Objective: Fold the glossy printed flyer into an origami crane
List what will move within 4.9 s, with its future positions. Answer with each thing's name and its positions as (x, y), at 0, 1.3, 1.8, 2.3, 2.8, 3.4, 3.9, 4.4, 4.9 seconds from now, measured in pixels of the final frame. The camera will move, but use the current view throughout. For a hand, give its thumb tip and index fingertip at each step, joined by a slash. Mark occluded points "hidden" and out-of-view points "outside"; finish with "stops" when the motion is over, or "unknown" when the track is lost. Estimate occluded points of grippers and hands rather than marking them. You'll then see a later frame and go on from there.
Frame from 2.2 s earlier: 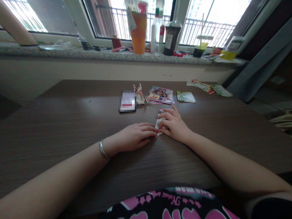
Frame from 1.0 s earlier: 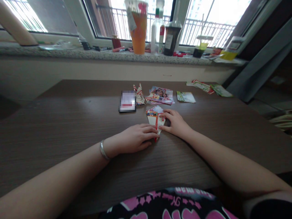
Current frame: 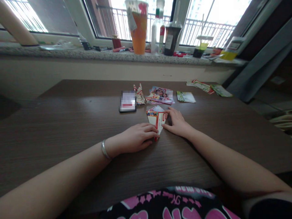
glossy printed flyer: (157, 120) (159, 120) (158, 120) (152, 124) stops
left hand: (152, 142)/(159, 139) (155, 143)/(162, 142) (154, 148)/(161, 142) (152, 142)/(156, 137) (152, 141)/(152, 120) (149, 139)/(155, 124) (150, 139)/(153, 125) (144, 131)/(149, 126) (145, 132)/(151, 127)
right hand: (161, 125)/(163, 113) (169, 114)/(171, 116) (171, 114)/(170, 114) (159, 129)/(154, 120) (159, 130)/(154, 116) (164, 122)/(160, 120) (164, 130)/(155, 126) (164, 130)/(158, 125) (167, 126)/(161, 123)

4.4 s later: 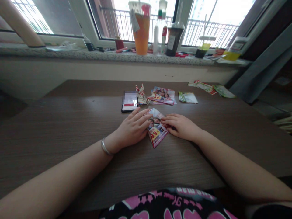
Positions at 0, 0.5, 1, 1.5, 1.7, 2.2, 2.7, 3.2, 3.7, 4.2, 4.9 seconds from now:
glossy printed flyer: (156, 127) (156, 125) (155, 123) (155, 119) (155, 119) (156, 117) (155, 118) (155, 118) (156, 118) (155, 121) (154, 122)
left hand: (147, 129)/(152, 125) (148, 131)/(153, 126) (145, 128)/(147, 123) (140, 124)/(137, 125) (140, 123)/(136, 125) (144, 123)/(137, 125) (143, 123)/(138, 123) (140, 121)/(138, 122) (142, 121)/(142, 120) (141, 121)/(147, 123) (146, 133)/(155, 135)
right hand: (167, 129)/(160, 124) (169, 125)/(163, 122) (170, 133)/(160, 125) (170, 126)/(168, 126) (171, 124)/(171, 126) (167, 122)/(167, 121) (168, 122)/(167, 118) (170, 121)/(167, 119) (171, 121)/(168, 119) (169, 125)/(167, 126) (167, 131)/(163, 131)

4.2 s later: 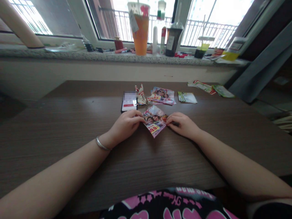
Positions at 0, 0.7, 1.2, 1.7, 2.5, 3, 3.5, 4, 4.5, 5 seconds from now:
left hand: (140, 121)/(146, 123) (146, 133)/(154, 135) (148, 134)/(151, 135) (147, 132)/(151, 134) (153, 132)/(152, 134) (149, 127)/(145, 131) (148, 125)/(142, 130) (146, 125)/(141, 127) stops
right hand: (168, 124)/(167, 126) (166, 131)/(162, 131) (165, 131)/(162, 131) (165, 130)/(161, 129) (164, 129)/(161, 131) (165, 128)/(162, 128) (165, 128)/(162, 129) stops

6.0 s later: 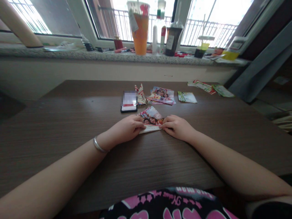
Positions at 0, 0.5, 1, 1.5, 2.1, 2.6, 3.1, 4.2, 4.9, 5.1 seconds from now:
left hand: (142, 127)/(146, 131) (145, 128)/(148, 128) (148, 130)/(151, 128) (147, 136)/(156, 129) (149, 139)/(156, 131) (148, 137)/(155, 130) (148, 137)/(153, 131) stops
right hand: (163, 128)/(159, 129) (162, 128)/(159, 128) (163, 128)/(159, 128) (163, 128)/(159, 128) (163, 128)/(160, 128) (161, 131)/(156, 130) (161, 130)/(156, 130) (170, 126)/(166, 129) (176, 124)/(173, 129) (175, 123)/(171, 126)

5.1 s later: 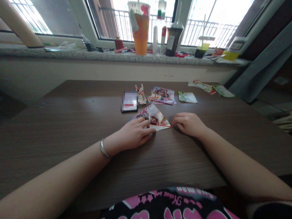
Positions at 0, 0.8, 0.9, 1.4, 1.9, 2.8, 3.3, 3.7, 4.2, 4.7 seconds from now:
glossy printed flyer: (153, 119) (152, 118) (152, 118) (153, 119) (153, 120) (152, 121) (153, 120) (154, 120) (158, 123) (158, 128)
left hand: (151, 136)/(156, 132) (153, 135)/(159, 130) (152, 135)/(159, 130) (146, 135)/(152, 134) (139, 133)/(143, 138) (138, 137)/(140, 139) (144, 134)/(146, 135) (145, 133)/(145, 135) (150, 138)/(155, 130) (152, 135)/(153, 132)
right hand: (177, 122)/(173, 126) (167, 130)/(159, 131) (167, 130)/(159, 131) (168, 130)/(160, 132) (169, 131)/(160, 131) (170, 130)/(163, 132) (176, 125)/(172, 129) (178, 123)/(177, 128) (177, 119)/(170, 118) (174, 119)/(169, 115)

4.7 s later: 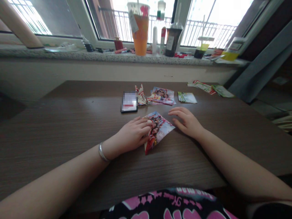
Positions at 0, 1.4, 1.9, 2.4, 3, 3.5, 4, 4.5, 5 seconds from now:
glossy printed flyer: (157, 129) (161, 125) (161, 124) (160, 123) (164, 125) (165, 125) (166, 124) (168, 124) (172, 124)
left hand: (152, 136)/(153, 132) (151, 137)/(157, 127) (151, 131)/(155, 125) (151, 139)/(156, 125) (152, 148)/(158, 129) (153, 152)/(162, 131) (153, 152)/(161, 132) (153, 152)/(163, 133) (152, 149)/(163, 134)
right hand: (174, 120)/(168, 116) (168, 129)/(163, 125) (167, 142)/(159, 130) (167, 137)/(160, 134) (167, 134)/(167, 135) (167, 128)/(169, 129) (167, 125)/(171, 128) (169, 124)/(172, 127) (173, 123)/(177, 125)

